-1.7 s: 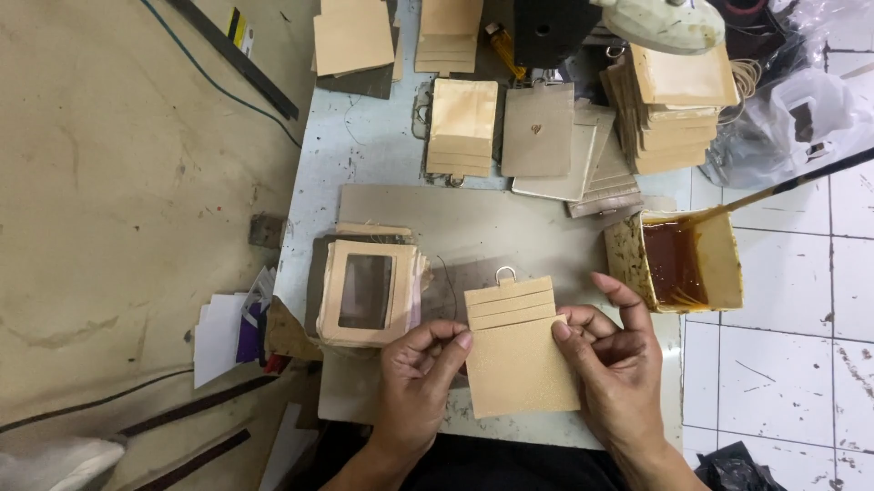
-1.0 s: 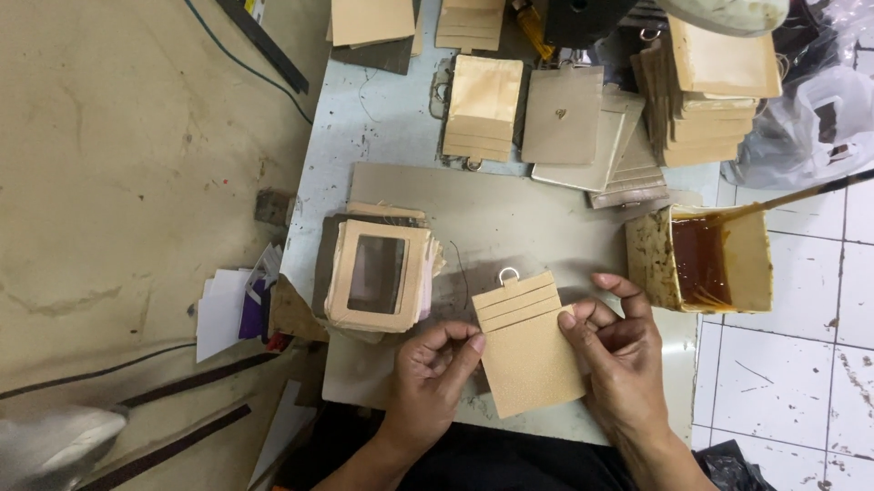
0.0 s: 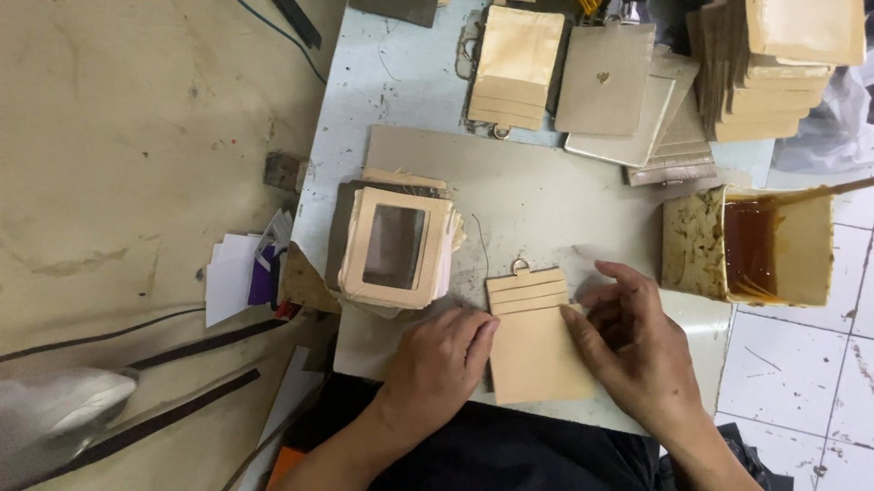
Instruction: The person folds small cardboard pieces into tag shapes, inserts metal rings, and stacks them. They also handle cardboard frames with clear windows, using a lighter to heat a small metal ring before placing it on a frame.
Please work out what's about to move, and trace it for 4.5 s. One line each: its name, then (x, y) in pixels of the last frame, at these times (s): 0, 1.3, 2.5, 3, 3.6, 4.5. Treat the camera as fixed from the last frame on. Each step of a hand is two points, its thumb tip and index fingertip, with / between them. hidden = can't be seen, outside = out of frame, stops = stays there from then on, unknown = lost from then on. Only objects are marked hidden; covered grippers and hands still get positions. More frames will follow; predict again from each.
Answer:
tan card holder with metal ring and front pocket: (535, 337) (509, 332) (512, 331) (510, 326) (516, 327) (540, 348)
left hand: (493, 328)/(491, 323) (481, 340)/(449, 320) (484, 361)/(478, 323) (493, 360)/(486, 323) (501, 406)/(486, 331) (517, 366)/(504, 377)
right hand: (571, 320)/(599, 270) (549, 340)/(552, 324) (565, 338)/(551, 313) (541, 333)/(549, 312) (548, 395)/(549, 326) (568, 346)/(586, 266)

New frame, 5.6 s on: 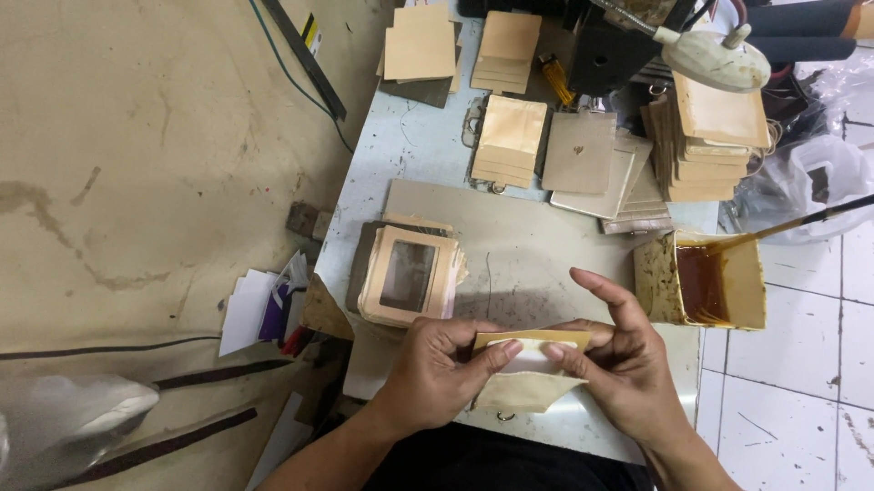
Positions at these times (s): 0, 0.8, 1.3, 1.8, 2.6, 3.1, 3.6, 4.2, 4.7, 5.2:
tan card holder with metal ring and front pocket: (533, 361) (511, 349) (392, 50) (416, 25) stops
tan slotted tag with metal ring: (509, 140) (509, 140) (509, 140) (509, 140) (525, 185) (510, 324) (529, 336) (513, 339) (512, 334) (511, 318)
plain tan pocket panel: (721, 115) (721, 115) (721, 115) (721, 115) (721, 115) (721, 115) (721, 115) (690, 91) (769, 46) (706, 283)
left hand: (518, 349)/(523, 352) (480, 284)/(490, 288) (372, 32)/(371, 7) (496, 123)/(463, 82) (475, 200)/(513, 116) (512, 308)/(525, 303) (545, 404)/(561, 276) (509, 403)/(550, 301) (507, 393)/(553, 307) (568, 375)/(538, 273)
right hand: (549, 354)/(573, 273) (572, 383)/(531, 358) (527, 336)/(533, 286) (523, 339)/(535, 290) (551, 334)/(557, 306) (784, 146)/outside (719, 131)/(729, 51) (695, 137)/(697, 82) (799, 68)/(816, 14) (803, 296)/(768, 276)

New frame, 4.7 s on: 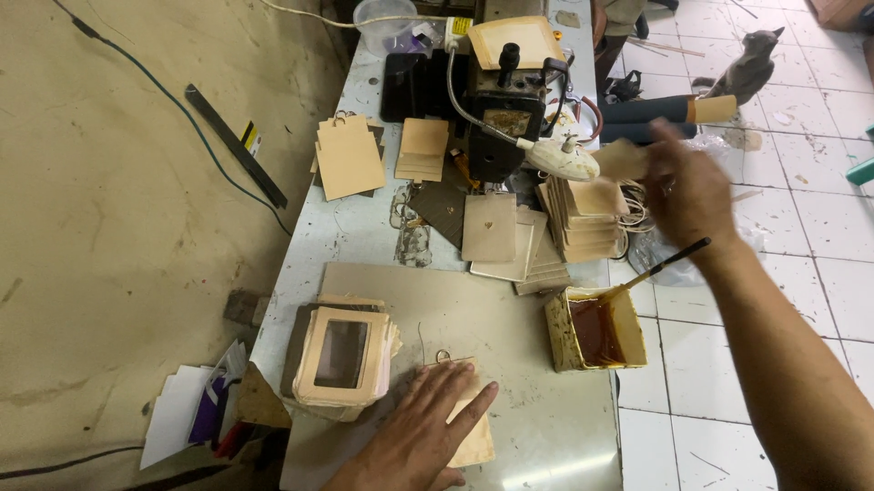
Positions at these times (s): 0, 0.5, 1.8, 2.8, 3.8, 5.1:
tan slotted tag with metal ring: (464, 416) (463, 395) stops
plain tan pocket panel: (624, 160) (611, 347) (448, 435) (453, 420) (446, 421) (455, 419)
left hand: (464, 481)/(494, 387) (506, 458)/(468, 365) (427, 431)/(419, 463) (429, 425)/(417, 452) stops
right hand: (651, 172)/(651, 136) (691, 353)/(661, 339) (507, 431)/(518, 408) (495, 424)/(493, 416) (496, 422)/(493, 408) (496, 416)/(491, 398)

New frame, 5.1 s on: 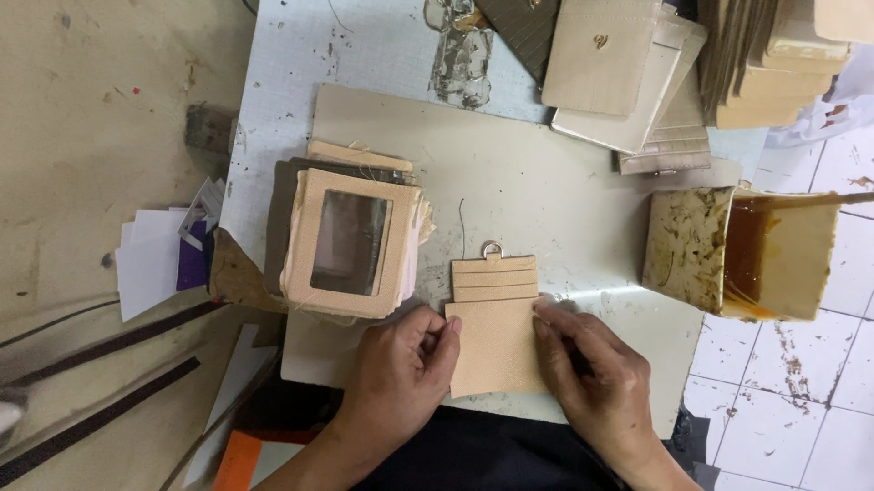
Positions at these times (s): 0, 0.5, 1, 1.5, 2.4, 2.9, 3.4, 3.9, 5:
tan slotted tag with metal ring: (494, 282) (494, 282) (494, 282) (494, 282) (494, 282) (494, 282) (490, 279) (522, 288) (537, 290)
plain tan pocket panel: (496, 348) (495, 348) (493, 350) (489, 346) (491, 343) (491, 344) (492, 342) (516, 373) (526, 363)
left hand: (459, 327)/(439, 355) (458, 325)/(437, 355) (455, 328)/(433, 356) (454, 324)/(434, 348) (465, 345)/(449, 341) (479, 348)/(460, 305) (472, 339)/(445, 277) (475, 345)/(467, 298) (485, 343)/(486, 317)
right hand: (543, 333)/(540, 309) (541, 335)/(537, 314) (538, 336)/(534, 313) (526, 346)/(543, 333) (517, 341)/(522, 329) (512, 339)/(517, 329) (538, 329)/(547, 300) (580, 337)/(616, 304) (585, 322)/(615, 284)

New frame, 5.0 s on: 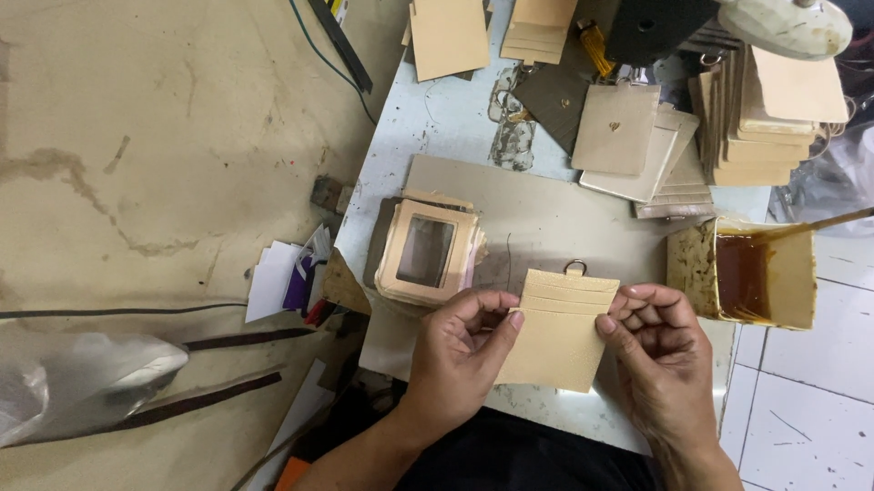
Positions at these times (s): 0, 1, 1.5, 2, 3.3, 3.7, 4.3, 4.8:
tan slotted tag with metal ring: (567, 300) (556, 294) (563, 291) (556, 286) (554, 287) (562, 286) stops
right hand: (606, 325)/(630, 293) (609, 329)/(634, 296) (611, 325)/(637, 285) (602, 325)/(627, 285) (607, 311)/(640, 269) (610, 308)/(648, 269) stops

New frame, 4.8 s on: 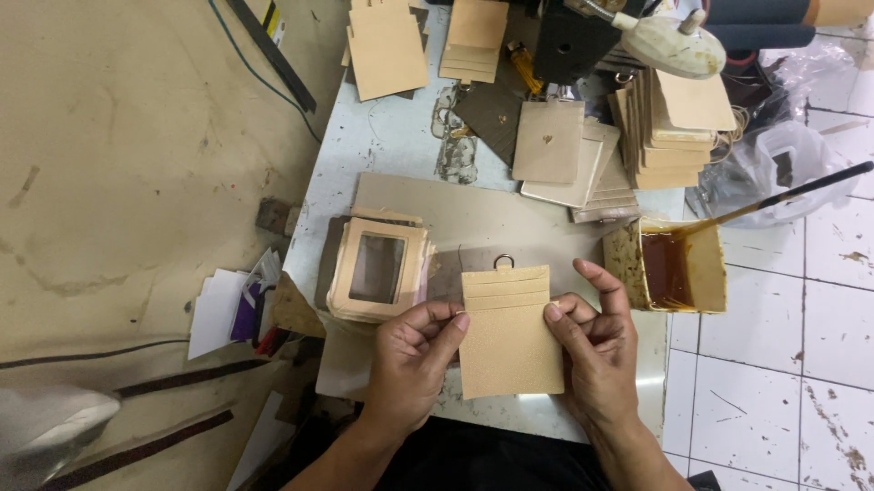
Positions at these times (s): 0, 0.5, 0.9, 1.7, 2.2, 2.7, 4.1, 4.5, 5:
tan slotted tag with metal ring: (507, 295) (505, 300) (490, 289) (491, 269) (495, 263) (498, 294) outside stops
plain tan pocket panel: (509, 352) (504, 357) (485, 350) (480, 327) (486, 324) (488, 361) (355, 32) stops
left hand: (466, 321)/(473, 312) (471, 321)/(475, 320) (464, 312)/(452, 296) (482, 345)/(430, 264) (487, 352)/(443, 273) (470, 340)/(441, 275) outside (411, 46)/outside (480, 38)/outside
right hand: (552, 309)/(579, 266) (548, 308)/(581, 266) (530, 315)/(577, 256) (518, 343)/(584, 261) (506, 353)/(576, 266) (536, 334)/(595, 253) (543, 337)/(566, 299) (537, 354)/(548, 315) (535, 357)/(544, 320)

